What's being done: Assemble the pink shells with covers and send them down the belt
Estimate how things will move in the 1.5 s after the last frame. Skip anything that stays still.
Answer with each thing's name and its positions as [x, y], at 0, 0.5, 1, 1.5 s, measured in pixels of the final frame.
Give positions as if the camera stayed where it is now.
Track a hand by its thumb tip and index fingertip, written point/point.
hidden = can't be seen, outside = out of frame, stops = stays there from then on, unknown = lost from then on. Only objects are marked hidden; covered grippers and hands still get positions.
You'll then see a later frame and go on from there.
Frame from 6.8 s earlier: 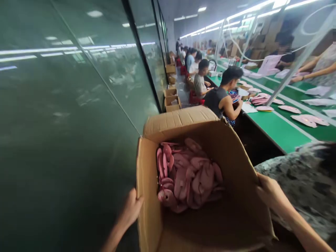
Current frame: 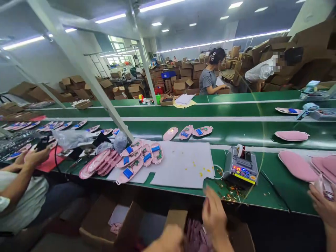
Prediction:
pink device with lit indicator: [170, 134] [169, 127] [174, 128] [166, 127]
right hand: [210, 173]/[209, 159] [198, 175]/[195, 165] [202, 140]/[204, 141] unknown

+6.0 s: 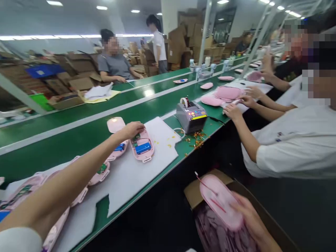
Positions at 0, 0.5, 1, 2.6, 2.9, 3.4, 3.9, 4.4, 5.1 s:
pink shell with battery and circuit board: [142, 145] [136, 188] stops
pink oval cover with wire: hidden [143, 166] [126, 167] hidden [128, 175] [114, 183] [122, 170] [123, 168] [113, 172]
left hand: [145, 131]/[147, 132] [108, 192]/[116, 184] [116, 178]/[121, 177] unknown

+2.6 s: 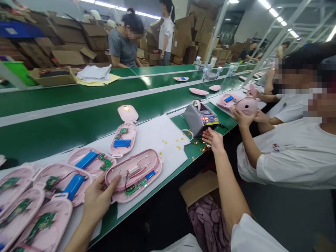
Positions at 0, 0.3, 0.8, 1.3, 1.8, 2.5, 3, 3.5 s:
pink oval cover with wire: hidden [140, 171] [134, 173] [131, 166] [134, 165] [131, 163] [130, 165] [130, 166]
right hand: [208, 127]/[207, 130] [188, 141]/[190, 142] [124, 176]/[128, 174] [215, 127]/[209, 135] [177, 149]/[178, 149] [122, 187]/[125, 188] [123, 184]/[128, 184] [135, 178]/[135, 177]

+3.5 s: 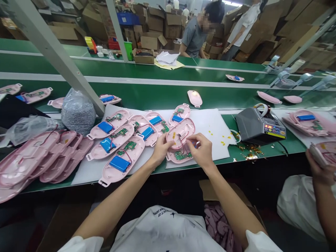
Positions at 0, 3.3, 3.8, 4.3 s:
pink oval cover with wire: [181, 133] [180, 94] stops
pink shell with battery and circuit board: hidden [148, 149] [167, 150] [171, 152]

